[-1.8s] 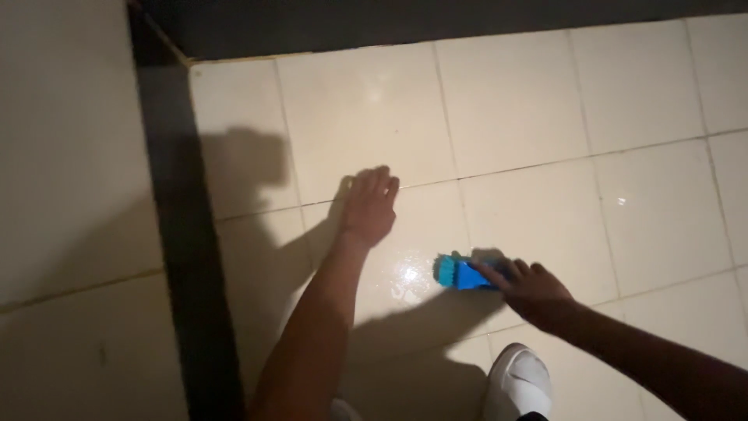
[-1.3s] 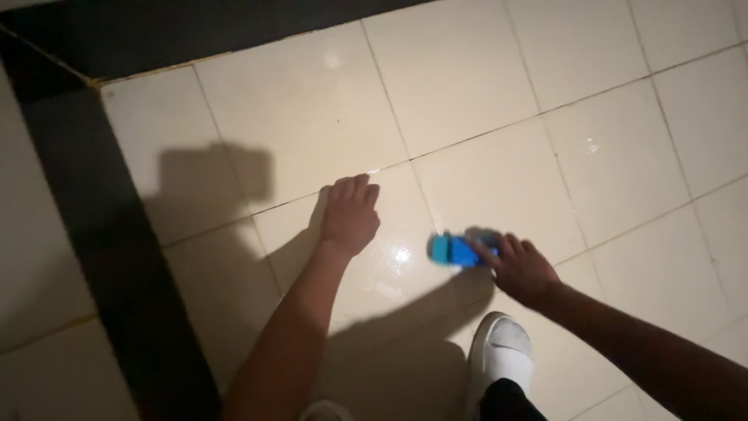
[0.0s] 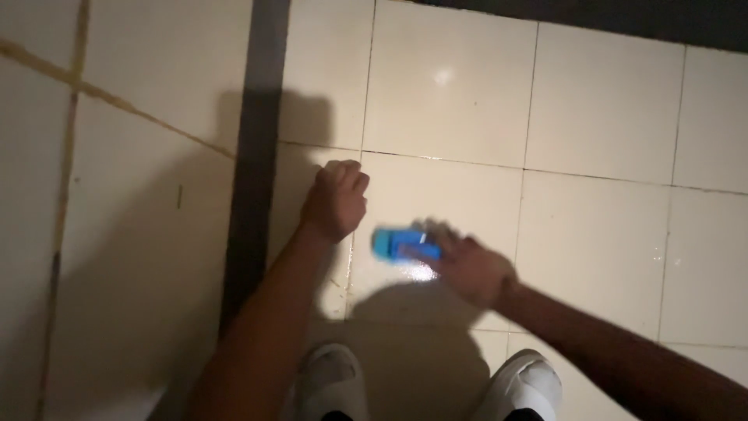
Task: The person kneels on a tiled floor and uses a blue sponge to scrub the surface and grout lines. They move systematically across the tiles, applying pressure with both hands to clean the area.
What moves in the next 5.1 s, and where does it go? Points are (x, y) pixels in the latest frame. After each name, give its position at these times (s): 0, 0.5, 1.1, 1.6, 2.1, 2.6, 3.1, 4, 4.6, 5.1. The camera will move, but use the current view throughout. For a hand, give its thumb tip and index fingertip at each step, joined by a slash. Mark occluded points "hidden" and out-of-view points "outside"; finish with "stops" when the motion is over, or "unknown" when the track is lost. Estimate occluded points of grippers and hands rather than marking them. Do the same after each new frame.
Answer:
blue scrub brush: (413, 246) (362, 267) (423, 206) (432, 229) (450, 184) (437, 208) (433, 205) (439, 187) stops
left hand: (362, 198)/(359, 182) (341, 189)/(340, 167) (354, 203)/(364, 178) (429, 249)/(431, 199) (428, 188)/(444, 163) (425, 212)/(431, 187) (416, 205)/(424, 182) (425, 186)/(435, 161) (419, 183)/(428, 161) (417, 186)/(426, 162)
right hand: (436, 260)/(400, 247) (385, 283)/(346, 276) (420, 238)/(428, 189) (448, 254)/(436, 208) (468, 195)/(463, 165) (445, 217)/(444, 184) (445, 221)/(445, 189) (461, 198)/(450, 169) stops

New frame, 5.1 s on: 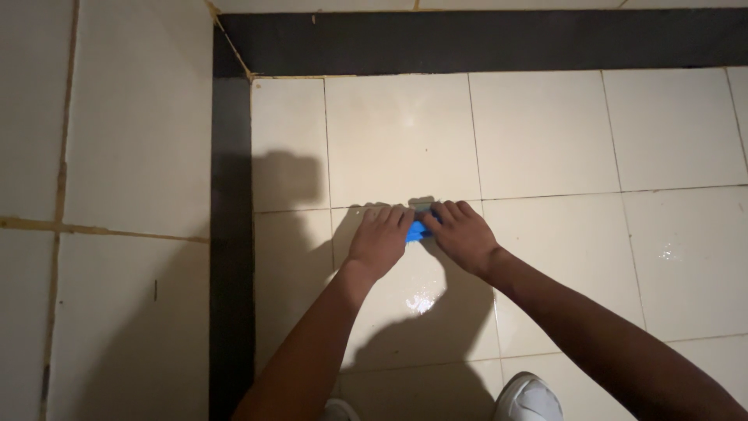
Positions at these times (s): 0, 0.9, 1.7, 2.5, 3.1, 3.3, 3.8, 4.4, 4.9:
blue scrub brush: (416, 229) (417, 248) (461, 203) (426, 138) (436, 132) (437, 182) (447, 225) (428, 224) (415, 275)
left hand: (399, 233)/(405, 209) (401, 263)/(408, 229) (360, 250)/(356, 215) (364, 263)/(349, 227) (362, 287)/(349, 255) (361, 287)/(349, 254) (362, 255)/(352, 222) (361, 272)/(369, 239) (356, 275)/(357, 241)
right hand: (444, 236)/(426, 213) (440, 259)/(428, 231) (474, 224)/(464, 189) (434, 160)/(427, 114) (446, 151)/(435, 109) (453, 205)/(437, 167) (464, 251)/(445, 219) (442, 246)/(427, 210) (442, 285)/(408, 273)

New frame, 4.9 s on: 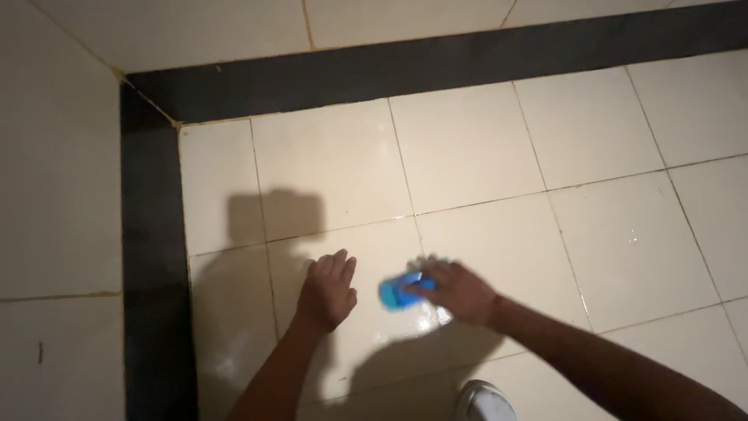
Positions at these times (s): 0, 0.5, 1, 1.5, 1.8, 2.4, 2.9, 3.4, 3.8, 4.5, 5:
blue scrub brush: (410, 289) (412, 295) (431, 278) (432, 233) (412, 299) (438, 278) (430, 219) (429, 148) (393, 213) (355, 317) (356, 320)
left hand: (351, 293)/(350, 259) (358, 294)/(354, 258) (356, 298)/(352, 262) (358, 300)/(355, 265) (359, 301)/(356, 266) (362, 296)/(354, 261) (362, 320)/(354, 285) (370, 343)/(364, 310) (366, 330)/(358, 299) (359, 335)/(339, 295) (357, 335)/(340, 300)
right hand: (438, 297)/(403, 287) (428, 312)/(402, 291) (444, 301)/(426, 271) (446, 252)/(433, 219) (432, 318)/(403, 295) (453, 297)/(436, 266) (446, 235)/(432, 205) (439, 169)/(438, 126) (406, 230)/(391, 197) (380, 319)/(351, 300) (385, 317)/(352, 302)

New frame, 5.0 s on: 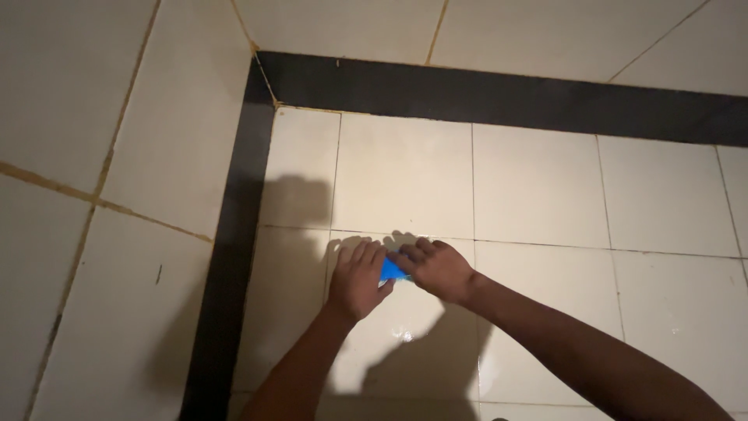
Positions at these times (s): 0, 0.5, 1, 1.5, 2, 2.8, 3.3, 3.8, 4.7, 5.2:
blue scrub brush: (392, 268) (392, 269) (409, 271) (429, 261) (429, 256) (431, 258) (431, 251) (436, 240) (449, 242) (432, 273)
left hand: (389, 282)/(381, 248) (390, 284)/(381, 248) (404, 285)/(401, 253) (417, 274)/(424, 246) (416, 264)/(430, 237) (419, 270)/(429, 239) (425, 256)/(436, 227) (427, 252)/(425, 229) (424, 254)/(423, 224) (390, 235)/(401, 212)
right hand: (417, 271)/(392, 250) (411, 276)/(391, 252) (429, 281)/(411, 255) (446, 277)/(438, 247) (442, 271)/(438, 242) (446, 274)/(440, 247) (440, 268)/(439, 240) (446, 256)/(442, 225) (466, 260)/(458, 234) (454, 279)/(445, 258)

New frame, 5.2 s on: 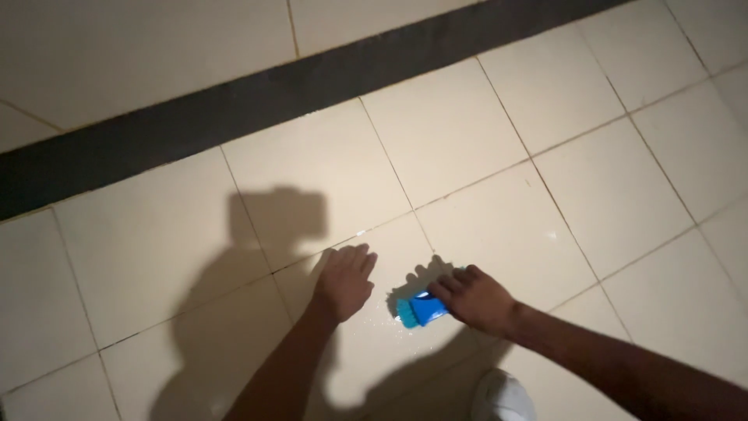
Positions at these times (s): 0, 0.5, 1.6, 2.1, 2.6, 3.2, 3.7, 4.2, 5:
blue scrub brush: (429, 308) (413, 334) (445, 222) (442, 321) (436, 243) (444, 234) (446, 273) (434, 168) (447, 247)
left hand: (369, 285)/(371, 255) (366, 264)/(370, 234) (366, 265)/(371, 237) (365, 265)/(369, 237) (361, 264)/(367, 239) (361, 264)/(366, 236) (367, 262)/(372, 243) (377, 235)/(376, 232) (381, 252)/(376, 223)
right hand: (453, 305)/(436, 286) (437, 342)/(416, 313) (455, 237)/(452, 213) (452, 324)/(430, 297) (439, 262)/(432, 213) (445, 249)/(434, 206) (453, 285)/(431, 244) (441, 182)/(427, 139) (454, 263)/(429, 226)

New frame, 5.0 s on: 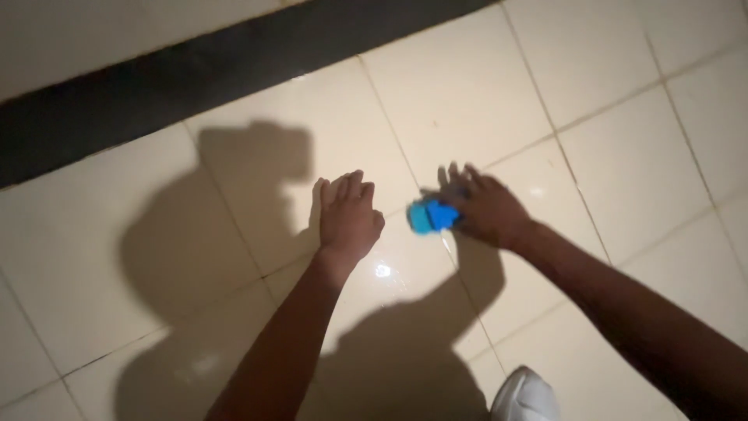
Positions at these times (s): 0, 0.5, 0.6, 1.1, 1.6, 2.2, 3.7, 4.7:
blue scrub brush: (444, 213) (442, 280) (457, 263) (450, 290) (445, 280) (471, 255) (450, 191) (461, 233)
left hand: (375, 216)/(370, 184) (411, 229)/(415, 204) (422, 224)/(424, 200) (432, 229)/(434, 210) (417, 225)/(420, 207) (408, 238)/(415, 220) (441, 201)/(438, 167) (450, 248)/(451, 213)
right hand: (451, 229)/(427, 190) (456, 292)/(435, 254) (466, 280)/(457, 240) (457, 314)/(447, 271) (466, 307)/(446, 279) (496, 294)/(470, 253) (460, 200)/(451, 160) (473, 247)/(464, 215)

